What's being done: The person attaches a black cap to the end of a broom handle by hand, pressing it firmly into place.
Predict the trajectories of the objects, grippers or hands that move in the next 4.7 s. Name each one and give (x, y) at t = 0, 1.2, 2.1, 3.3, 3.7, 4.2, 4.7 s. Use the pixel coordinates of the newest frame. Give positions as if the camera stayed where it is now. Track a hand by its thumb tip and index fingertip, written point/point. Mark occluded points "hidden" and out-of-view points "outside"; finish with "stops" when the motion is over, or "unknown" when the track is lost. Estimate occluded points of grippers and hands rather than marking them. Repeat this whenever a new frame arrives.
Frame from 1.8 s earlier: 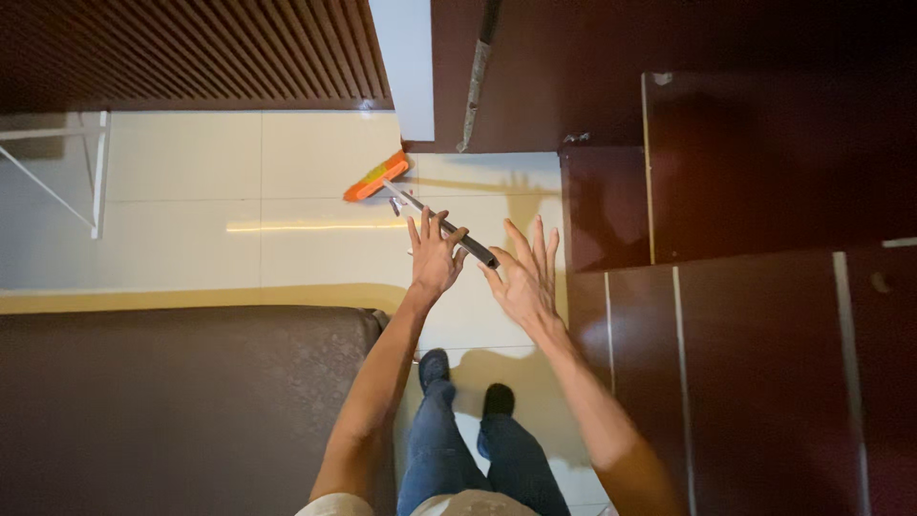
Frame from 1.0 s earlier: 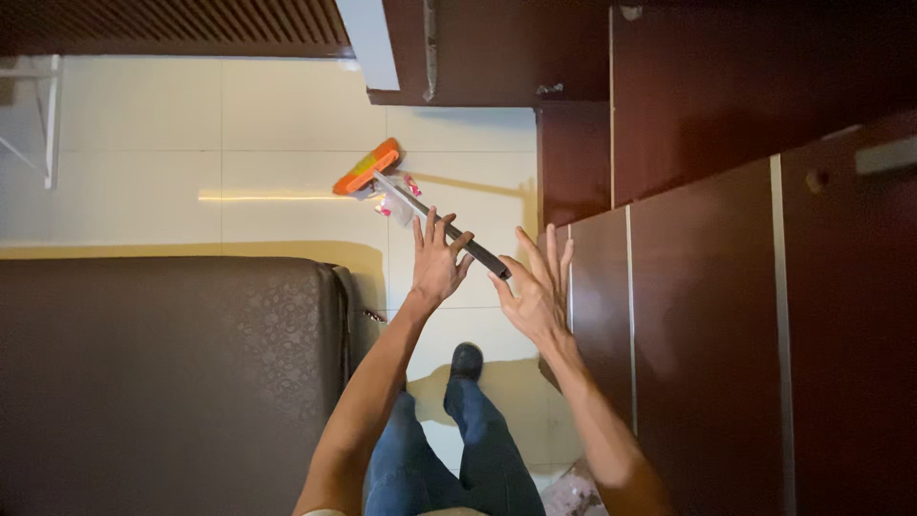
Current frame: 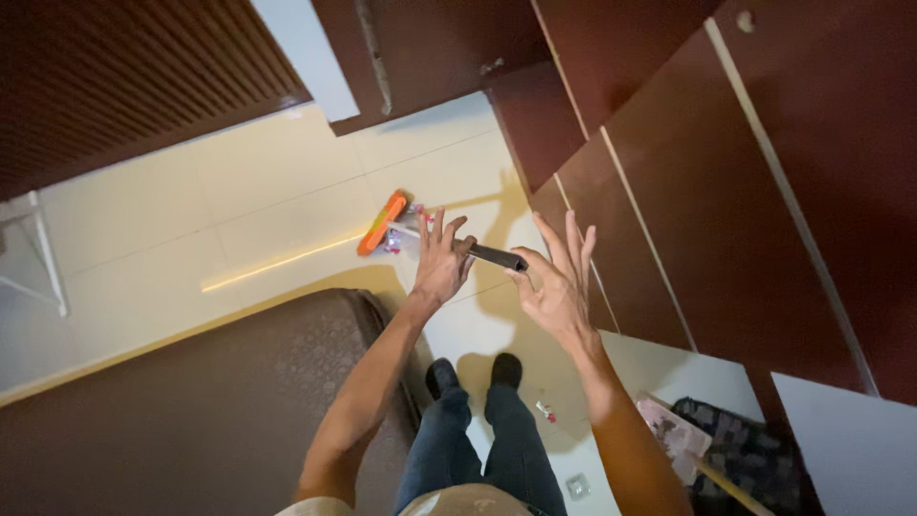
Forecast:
orange broom with black handle: (414, 234) (339, 254) (492, 238) (328, 150) (337, 156) (373, 172) (434, 207)
pink wrappers and clear plastic litter: (405, 232) (394, 222) (455, 227) (424, 223) stops
left hand: (474, 256)/(474, 239) (416, 259)/(411, 239) (556, 245)/(554, 231) (391, 188)/(395, 164) (412, 196)/(408, 172) (442, 209)/(438, 187) (501, 239)/(495, 218)
right hand: (512, 273)/(515, 255) (456, 260)/(447, 246) (620, 250)/(614, 235) (413, 190)/(413, 169) (428, 200)/(431, 179) (463, 216)/(464, 196) (533, 250)/(534, 232)

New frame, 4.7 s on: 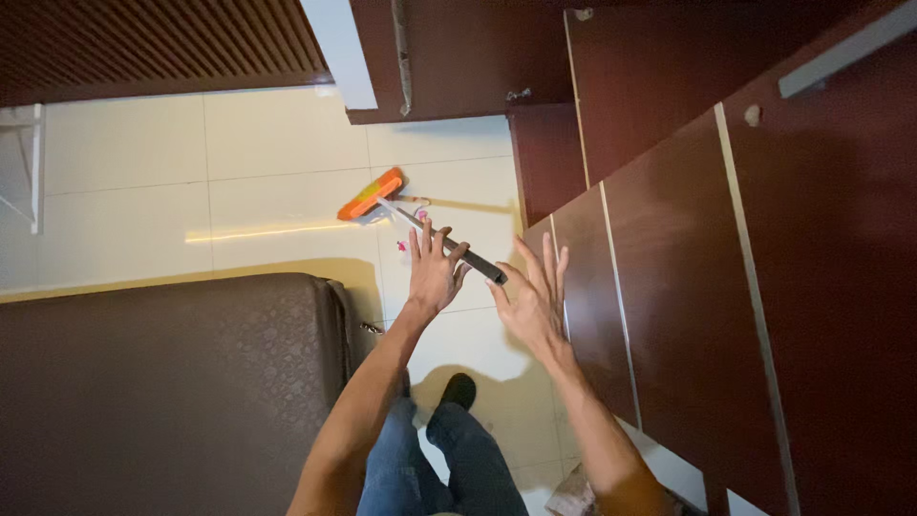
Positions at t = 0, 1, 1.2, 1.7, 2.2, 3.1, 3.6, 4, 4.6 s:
orange broom with black handle: (407, 218) (445, 316) (437, 318) (445, 261) (500, 163) (490, 157) (455, 209) (456, 229) (496, 266)
pink wrappers and clear plastic litter: (411, 229) (427, 278) (429, 276) (424, 250) stops
left hand: (469, 267)/(468, 244) (501, 370)/(511, 343) (493, 363)/(500, 345) (483, 313)/(497, 297) (515, 220)/(531, 207) (506, 223)/(516, 202) (469, 271)/(482, 248) (472, 292)/(483, 269) (509, 334)/(520, 311)
right hand: (492, 287)/(498, 269) (527, 405)/(539, 391) (512, 409)/(524, 390) (501, 362)/(512, 345) (535, 253)/(547, 231) (515, 241)/(531, 224) (470, 294)/(487, 276) (476, 322)/(491, 304) (527, 375)/(537, 357)

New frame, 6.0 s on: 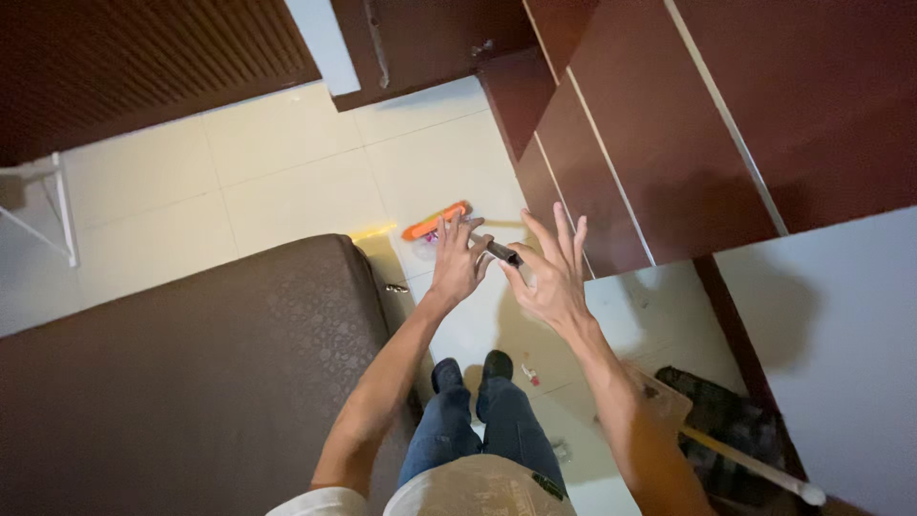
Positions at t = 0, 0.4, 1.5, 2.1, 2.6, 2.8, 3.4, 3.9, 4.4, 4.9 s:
orange broom with black handle: (456, 234) (389, 190) (416, 214) (495, 248) (532, 287) (536, 302) (505, 268) (484, 167) (476, 103) (472, 48)
pink wrappers and clear plastic litter: (428, 244) (452, 243) (452, 243) (452, 243) (470, 263) (475, 272) (477, 261) stops
left hand: (491, 255)/(493, 235) (434, 233)/(434, 208) (479, 248)/(475, 225) (556, 282)/(556, 261) (579, 319)/(586, 301) (583, 326)/(587, 313) (558, 290)/(564, 276) (520, 215)/(533, 199) (505, 154)/(517, 141) (485, 105)/(504, 94)
right hand: (503, 266)/(511, 250) (448, 252)/(450, 231) (511, 253)/(511, 237) (596, 293)/(600, 278) (624, 338)/(629, 321) (622, 354)/(628, 337) (598, 323)/(605, 305) (555, 245)/(563, 225) (534, 173)/(541, 152) (510, 114)/(518, 93)

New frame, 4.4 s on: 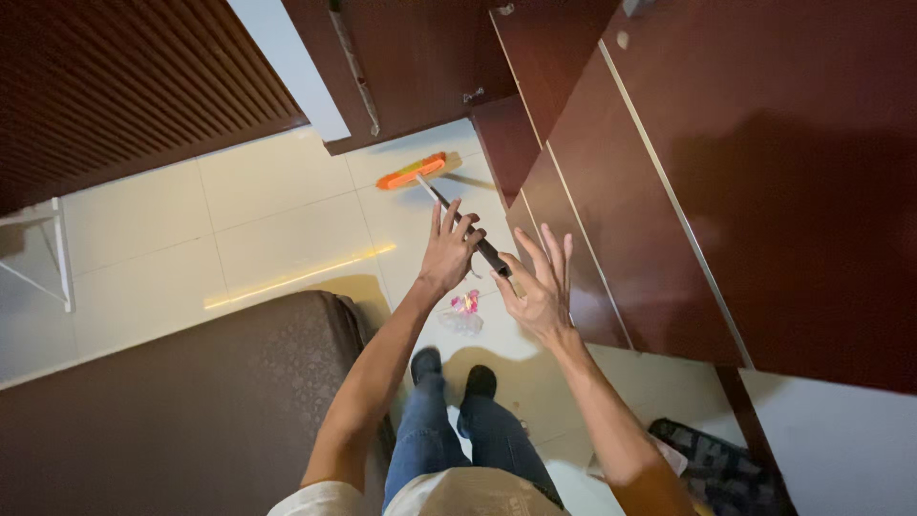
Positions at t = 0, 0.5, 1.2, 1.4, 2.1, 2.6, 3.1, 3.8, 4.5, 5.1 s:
orange broom with black handle: (440, 199) (442, 134) (444, 131) (445, 136) (461, 163) (458, 213) (455, 275) (502, 338) (525, 355) (485, 317)
left hand: (474, 243)/(486, 229) (457, 186)/(477, 174) (464, 192)/(470, 168) (461, 201)/(466, 178) (477, 228)/(480, 206) (477, 269)/(480, 248) (477, 326)/(481, 303) (535, 381)/(545, 359) (570, 393)/(577, 369) (526, 355)/(536, 338)
right hand: (496, 276)/(503, 257) (477, 205)/(485, 186) (459, 196)/(469, 177) (460, 208)/(469, 187) (482, 233)/(486, 218) (484, 280)/(485, 262) (480, 343)/(484, 324) (560, 417)/(562, 397) (591, 431)/(601, 410) (556, 399)/(564, 381)

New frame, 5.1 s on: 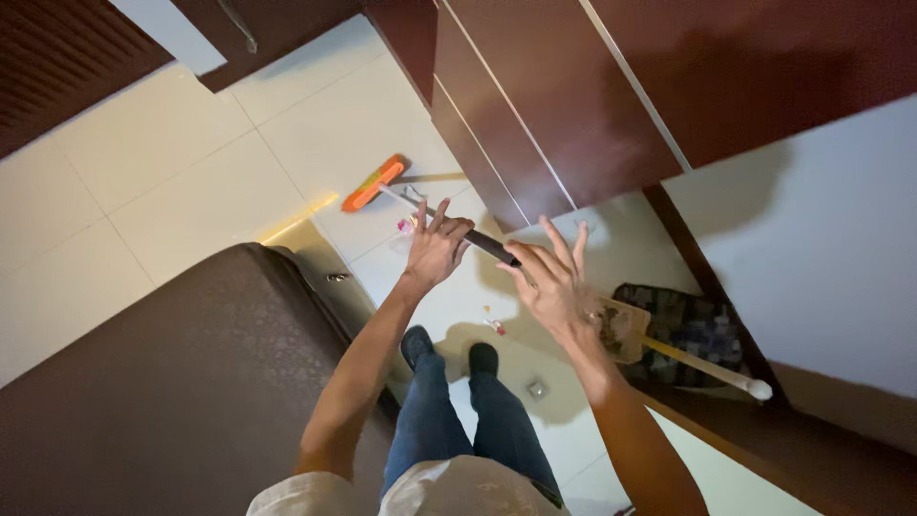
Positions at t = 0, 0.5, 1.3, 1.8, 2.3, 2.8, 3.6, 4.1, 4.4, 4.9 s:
orange broom with black handle: (415, 206) (297, 178) (313, 190) (391, 217) (469, 246) (496, 264) (368, 216) (268, 198) (270, 196) (306, 201)
left hand: (472, 239)/(477, 218) (372, 203)/(372, 180) (387, 214)/(386, 193) (459, 233)/(457, 213) (529, 263)/(528, 241) (547, 278)/(549, 260) (444, 231)/(441, 208) (342, 209)/(339, 187) (346, 211)/(342, 189) (381, 224)/(380, 203)
right hand: (507, 270)/(510, 248) (406, 219)/(406, 198) (425, 224)/(421, 206) (500, 248)/(498, 232) (568, 281)/(570, 265) (592, 303)/(603, 283) (482, 262)/(485, 243) (378, 225)/(369, 203) (386, 226)/(380, 205) (422, 242)/(422, 223)

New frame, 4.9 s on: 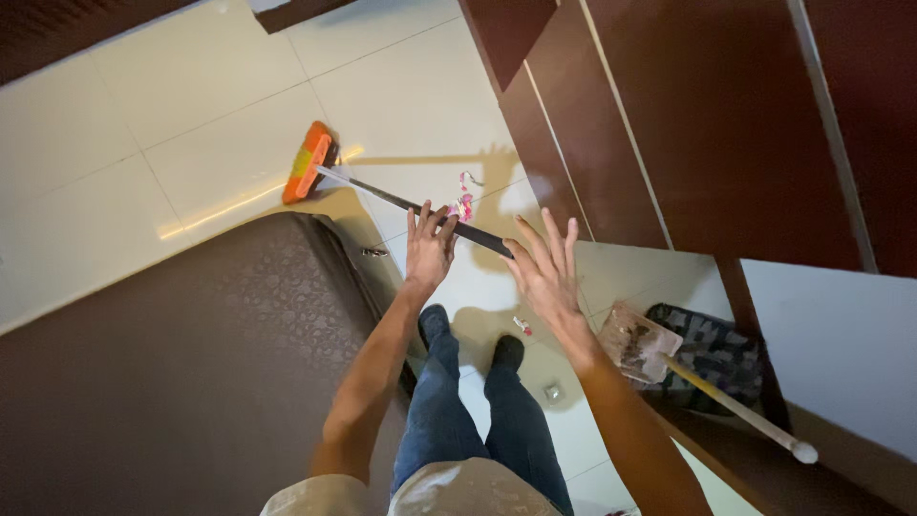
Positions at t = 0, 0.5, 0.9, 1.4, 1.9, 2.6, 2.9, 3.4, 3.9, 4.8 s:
orange broom with black handle: (387, 198) (465, 229) (540, 262) (599, 302) (551, 302) (404, 220) (402, 222) (457, 246) (556, 292) (497, 299)
pink wrappers and clear plastic litter: (460, 212) (460, 212) (460, 212) (490, 239) (472, 226) (472, 226) (472, 226) (472, 226) (499, 249) (562, 368)
left hand: (457, 231)/(460, 209) (529, 255)/(531, 235) (592, 285)/(599, 264) (637, 321)/(646, 298) (591, 311)/(595, 295) (459, 244)/(462, 225) (459, 260)/(465, 235) (518, 280)/(522, 257) (610, 312)/(616, 289) (546, 293)/(553, 269)
right hand: (505, 262)/(510, 243) (576, 287)/(583, 272) (647, 322)/(658, 304) (701, 363)/(712, 347) (644, 369)/(655, 353) (496, 295)/(500, 280) (498, 299)/(505, 284) (561, 320)/(568, 303) (668, 349)/(675, 333) (605, 354)/(609, 340)

